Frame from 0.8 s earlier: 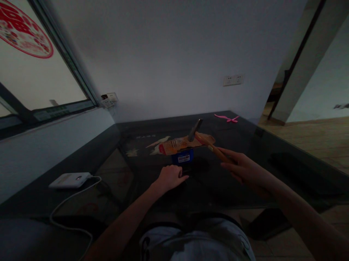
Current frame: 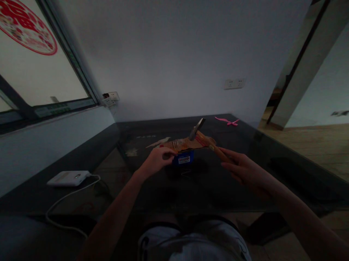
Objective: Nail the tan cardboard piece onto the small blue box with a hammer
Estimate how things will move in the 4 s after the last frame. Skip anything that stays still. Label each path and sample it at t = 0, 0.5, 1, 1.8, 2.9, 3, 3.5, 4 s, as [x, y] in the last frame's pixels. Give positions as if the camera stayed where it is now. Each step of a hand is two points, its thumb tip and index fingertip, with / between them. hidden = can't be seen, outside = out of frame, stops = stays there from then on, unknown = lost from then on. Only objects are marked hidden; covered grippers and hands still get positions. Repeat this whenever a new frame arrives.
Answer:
wooden-handled hammer: [213, 147] [209, 148] [205, 148] [204, 148] [198, 139] [197, 143] [198, 143] [198, 141]
small dark nail: [176, 154] [178, 142] stops
left hand: [173, 158]/[176, 156] [180, 141]/[180, 140] [179, 143]/[178, 142] stops
right hand: [220, 164]/[216, 149] [217, 164]/[213, 149] [214, 165]/[209, 150] [212, 165]/[207, 150] [208, 156]/[199, 140] stops

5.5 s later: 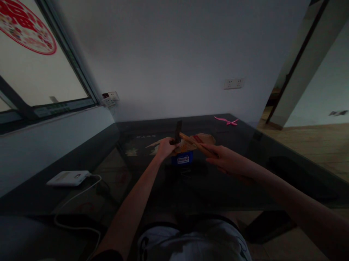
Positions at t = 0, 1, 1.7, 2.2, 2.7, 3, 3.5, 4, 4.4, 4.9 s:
wooden-handled hammer: [196, 144] [200, 139] [207, 146] [218, 155] [226, 161] [228, 165] [232, 167] [230, 165] [222, 164] [207, 147]
small dark nail: hidden hidden hidden hidden hidden [187, 170] [187, 167] [179, 137] [181, 141] [181, 142]
left hand: [178, 144]/[178, 144] [178, 144]/[177, 144] [177, 143]/[175, 137] [188, 178]/[189, 176] [184, 175]/[184, 174] [184, 171]/[187, 171] [184, 166]/[186, 166] [179, 136]/[178, 133] [181, 141]/[180, 140] [181, 141]/[181, 140]
right hand: [208, 160]/[197, 145] [209, 156]/[201, 140] [215, 164]/[211, 148] [222, 172]/[218, 158] [229, 181]/[226, 166] [231, 184]/[229, 170] [234, 184]/[228, 173] [231, 185]/[228, 179] [225, 183]/[222, 170] [211, 163]/[208, 149]

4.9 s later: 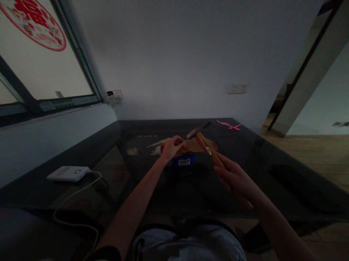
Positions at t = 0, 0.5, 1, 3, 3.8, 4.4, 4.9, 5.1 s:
wooden-handled hammer: [209, 151] [204, 143] [202, 145] [233, 154] [218, 149] [210, 147] [207, 140] [205, 146]
left hand: [184, 144]/[183, 142] [184, 145]/[183, 144] [184, 145]/[183, 145] [187, 173]/[187, 174] [186, 141]/[186, 140] [185, 144]/[185, 143] stops
right hand: [213, 167]/[211, 153] [214, 160]/[205, 143] [214, 162]/[204, 145] [241, 172]/[237, 156] [225, 166]/[221, 151] [218, 163]/[213, 147] [218, 157]/[207, 140] [216, 160]/[206, 144]

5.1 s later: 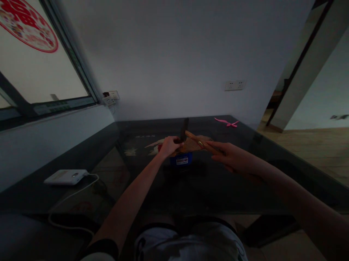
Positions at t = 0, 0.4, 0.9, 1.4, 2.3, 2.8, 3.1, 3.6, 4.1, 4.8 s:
wooden-handled hammer: [201, 144] [203, 144] [203, 143] [204, 142] [203, 139] [208, 141] [217, 148] [225, 157] stops
left hand: [183, 144]/[182, 142] [182, 144]/[182, 142] [183, 144]/[182, 143] [183, 144]/[182, 143] [183, 144]/[182, 143] [183, 145]/[181, 143] [178, 142]/[178, 135] [185, 173]/[184, 172] [182, 169]/[183, 167] [186, 158]/[189, 156]
right hand: [212, 158]/[202, 142] [214, 159]/[204, 143] [214, 159]/[204, 142] [215, 159]/[206, 143] [214, 157]/[206, 140] [217, 158]/[211, 141] [226, 167]/[221, 150] [235, 176]/[230, 160] [233, 177]/[228, 159] [232, 174]/[228, 158]

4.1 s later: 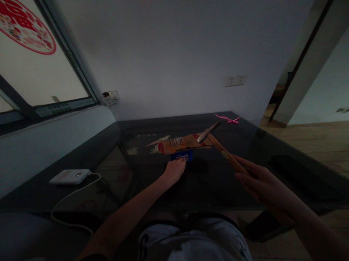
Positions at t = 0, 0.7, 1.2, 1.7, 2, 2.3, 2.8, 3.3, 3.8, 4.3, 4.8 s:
wooden-handled hammer: [225, 154] [224, 152] [215, 150] [211, 147] [205, 140] [204, 137] [202, 138] [201, 142] [216, 143] [229, 156] [225, 158]
small dark nail: hidden [190, 155] [184, 138] stops
left hand: [184, 168]/[185, 165] [187, 156]/[190, 154] [185, 139]/[184, 139] [184, 141]/[184, 140] [184, 142]/[183, 140] [184, 142]/[183, 141] [185, 142]/[183, 141] [185, 142]/[184, 141] [182, 138]/[182, 133] [188, 166]/[189, 165] [186, 166]/[187, 165]
right hand: [234, 175]/[229, 157] [233, 172]/[229, 155] [223, 167]/[219, 151] [220, 164]/[215, 149] [213, 157]/[207, 140] [214, 155]/[207, 138] [212, 156]/[205, 139] [213, 158]/[204, 143] [225, 162]/[221, 144] [237, 177]/[234, 161] [234, 179]/[231, 162]

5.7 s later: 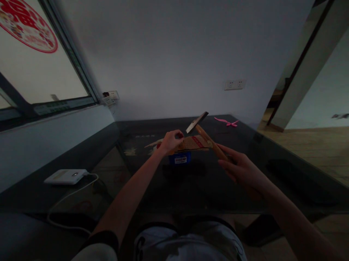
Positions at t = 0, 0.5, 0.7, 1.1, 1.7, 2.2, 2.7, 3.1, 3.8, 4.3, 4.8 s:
wooden-handled hammer: [210, 144] [206, 144] [205, 144] [203, 142] [203, 145] [203, 143] [204, 142] [193, 143] [193, 146] [193, 143] [194, 142]
left hand: [182, 139]/[183, 138] [183, 141]/[182, 140] [182, 142]/[182, 140] [183, 142]/[182, 141] [183, 143]/[183, 142] [184, 143]/[183, 142] [174, 145]/[173, 141] [175, 143]/[175, 142] stops
right hand: [217, 161]/[214, 145] [213, 160]/[208, 144] [212, 160]/[208, 145] [211, 159]/[205, 142] [212, 160]/[206, 146] [213, 161]/[206, 145] [213, 160]/[208, 143] [201, 160]/[195, 143] [201, 163]/[195, 147] [202, 161]/[196, 144] [203, 161]/[197, 144]

